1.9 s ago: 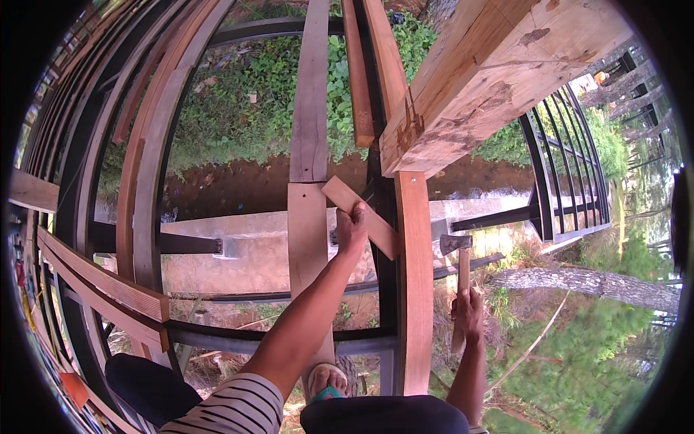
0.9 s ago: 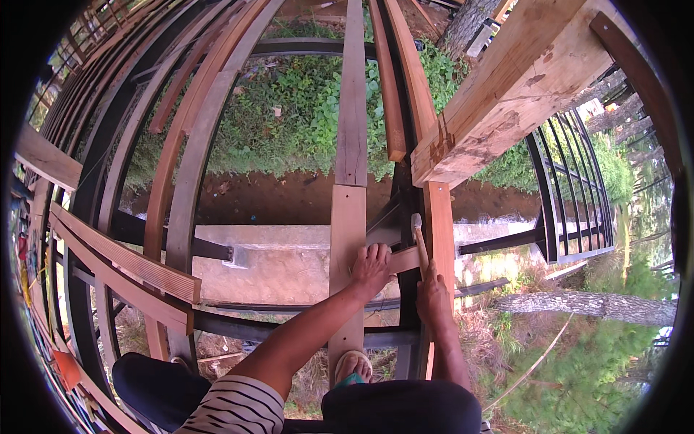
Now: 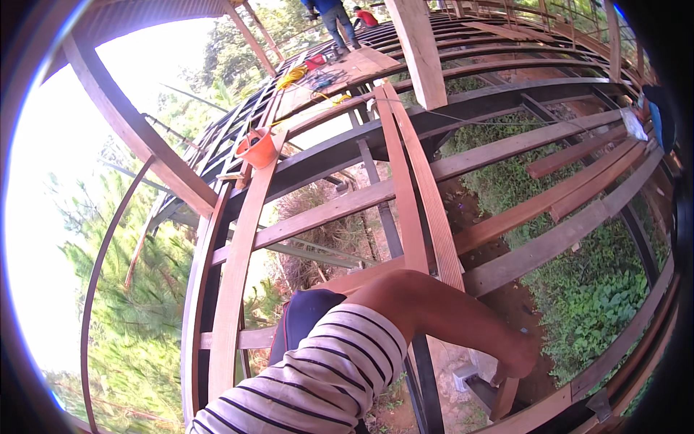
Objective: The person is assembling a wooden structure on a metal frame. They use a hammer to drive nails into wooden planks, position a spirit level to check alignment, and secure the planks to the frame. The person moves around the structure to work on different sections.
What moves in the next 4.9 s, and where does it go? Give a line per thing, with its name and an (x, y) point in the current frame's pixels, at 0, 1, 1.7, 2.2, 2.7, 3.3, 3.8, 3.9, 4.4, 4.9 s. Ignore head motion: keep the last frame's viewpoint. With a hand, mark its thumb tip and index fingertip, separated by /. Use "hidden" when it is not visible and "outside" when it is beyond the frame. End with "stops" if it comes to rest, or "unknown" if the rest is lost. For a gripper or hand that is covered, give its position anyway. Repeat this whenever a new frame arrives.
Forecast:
wooden-handled hatchet hammer: hidden hidden (378, 238) (219, 137) (184, 182) (124, 216) (138, 174) (143, 168) (231, 198) (266, 196)
short wooden block: (505, 396) (149, 336) (140, 347) (135, 295) (117, 274) (101, 251) (136, 251) (142, 251) (170, 251) (183, 266)
left hand: (486, 382)/(507, 367) (150, 347)/(143, 363) (143, 357)/(136, 377) (123, 299)/(141, 317) (129, 374)/(139, 377) (99, 236)/(110, 247) (141, 176)/(149, 189) (144, 180)/(152, 194) (163, 250)/(167, 264) (179, 273)/(175, 278)
right hand: (563, 416)/(588, 409) outside (353, 265)/(390, 268) (206, 150)/(230, 141) (178, 180)/(193, 177) (124, 202)/(132, 203) (131, 165)/(143, 169) (136, 163)/(145, 166) (229, 199)/(238, 196) (264, 211)/(270, 199)

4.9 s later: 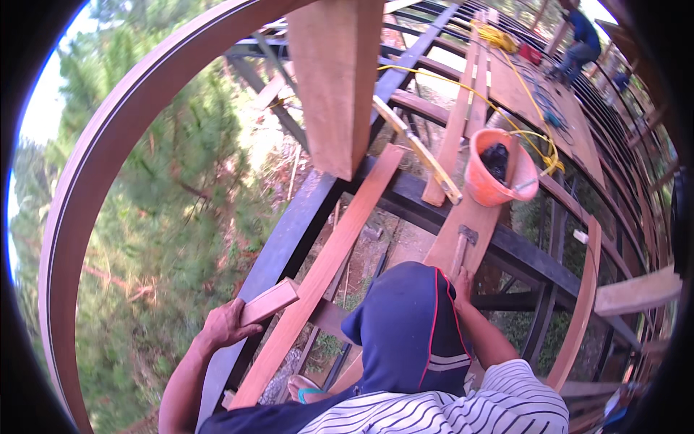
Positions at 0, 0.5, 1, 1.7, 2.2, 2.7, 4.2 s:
short wooden block: (266, 304) (259, 362) outside outside outside outside outside
left hand: (262, 334)/(239, 316) (273, 396)/(263, 389) outside (302, 433)/outside outside outside outside/(193, 433)
right hand: (446, 277)/(464, 265) (310, 255)/(299, 244) (292, 321)/(282, 308) (267, 337)/(253, 332) (250, 384)/(233, 388) (240, 358)/(228, 354) (221, 322)/(209, 311)

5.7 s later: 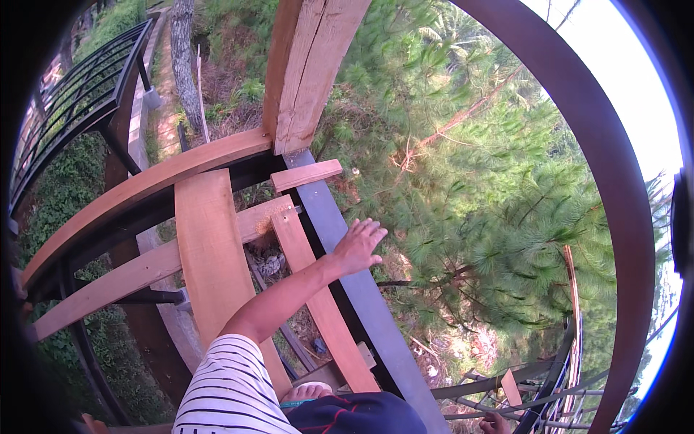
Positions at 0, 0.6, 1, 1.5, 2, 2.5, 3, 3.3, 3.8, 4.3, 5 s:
short wooden block: hidden hidden hidden outside outside hidden outside outside (451, 432) (434, 414) outside
left hand: (375, 259)/(380, 229) (452, 420)/(466, 400) outside (408, 370)/(417, 362) (425, 362)/(418, 355) (441, 427)/(442, 419) outside outside (450, 431)/(443, 429) (437, 413)/(435, 409) (437, 432)/(439, 424)
right hand: (475, 427)/(481, 415) outside outside unknown

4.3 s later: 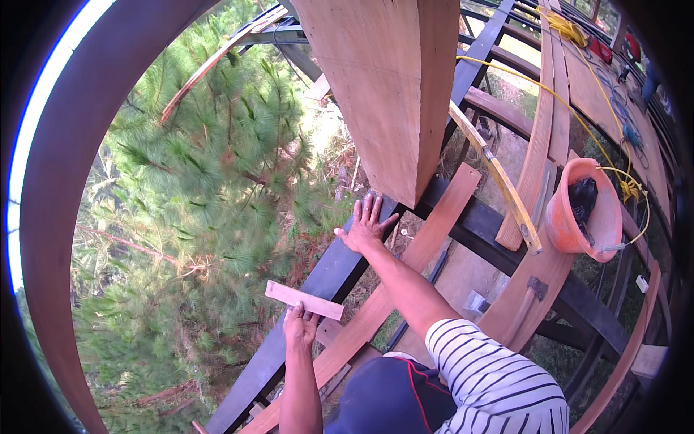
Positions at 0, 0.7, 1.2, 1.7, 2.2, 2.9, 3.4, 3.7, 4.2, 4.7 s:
short wooden block: (305, 301) (351, 238) (349, 229) (355, 230) stops
long narrow wooden plank: (358, 331) (358, 331) (358, 331) (362, 323) (352, 336) (315, 374) (293, 370) (284, 375) (275, 377) (322, 321)
left hand: (301, 300)/(301, 296) (342, 263)/(336, 256) (285, 340)/(279, 329) (275, 410)/(259, 389) (292, 386)/(289, 388) (300, 382)/(294, 387) (272, 386)/(269, 389) (261, 393)/(258, 396) (251, 391)/(248, 393) (247, 393)/(243, 394)
right hand: (343, 230)/(363, 203) (368, 260)/(370, 241) (371, 250)/(371, 229) (399, 253)/(420, 226) (431, 232)/(430, 234) (427, 219)/(429, 218) (424, 230)/(428, 224) (416, 241)/(420, 232) (399, 254)/(397, 247) (363, 267)/(362, 266)

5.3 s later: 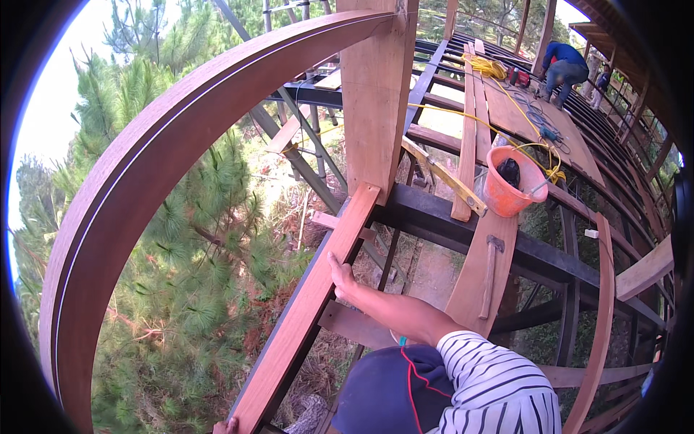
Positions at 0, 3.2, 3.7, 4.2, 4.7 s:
long narrow wooden plank: (304, 309) (326, 267) stops
left hand: (237, 418)/(233, 428) (309, 94)/(320, 101) (310, 92)/(330, 106) (330, 174)/(307, 173) (360, 323)/(343, 326)
right hand: (328, 252)/(330, 262) (478, 299)/(501, 280) (468, 295)/(490, 279) (479, 286)/(490, 276) (517, 193)/(514, 195)

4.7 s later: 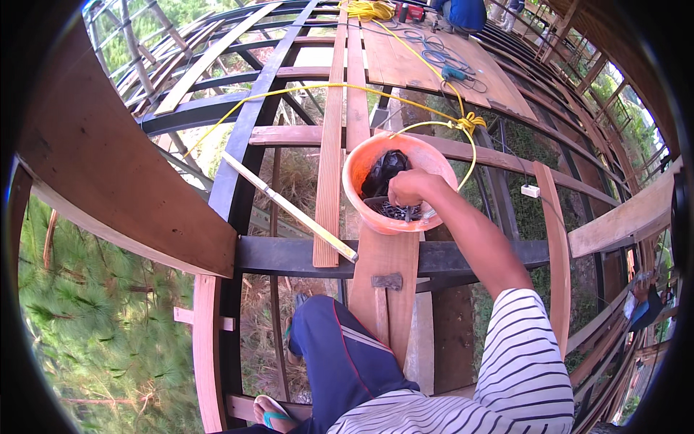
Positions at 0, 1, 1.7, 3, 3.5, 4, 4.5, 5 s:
wooden-handled hatchet hammer: (382, 311) (382, 311) hidden (304, 299) (247, 331) (245, 322) (234, 340) (226, 316)
long narrow wooden plank: (208, 369) (208, 369) (208, 369) (208, 369) (208, 369) (208, 369) (216, 433) (206, 418)
small metal nail: hidden (376, 208) (276, 408) (197, 285) hidden hidden hidden hidden
right hand: (404, 201)/(400, 201) (380, 216)/(376, 200) (296, 418)/(282, 403) (340, 303)/(342, 263) (277, 343)/(267, 322) (273, 336)/(266, 325) (265, 344)/(254, 326) (254, 317)/(239, 300)

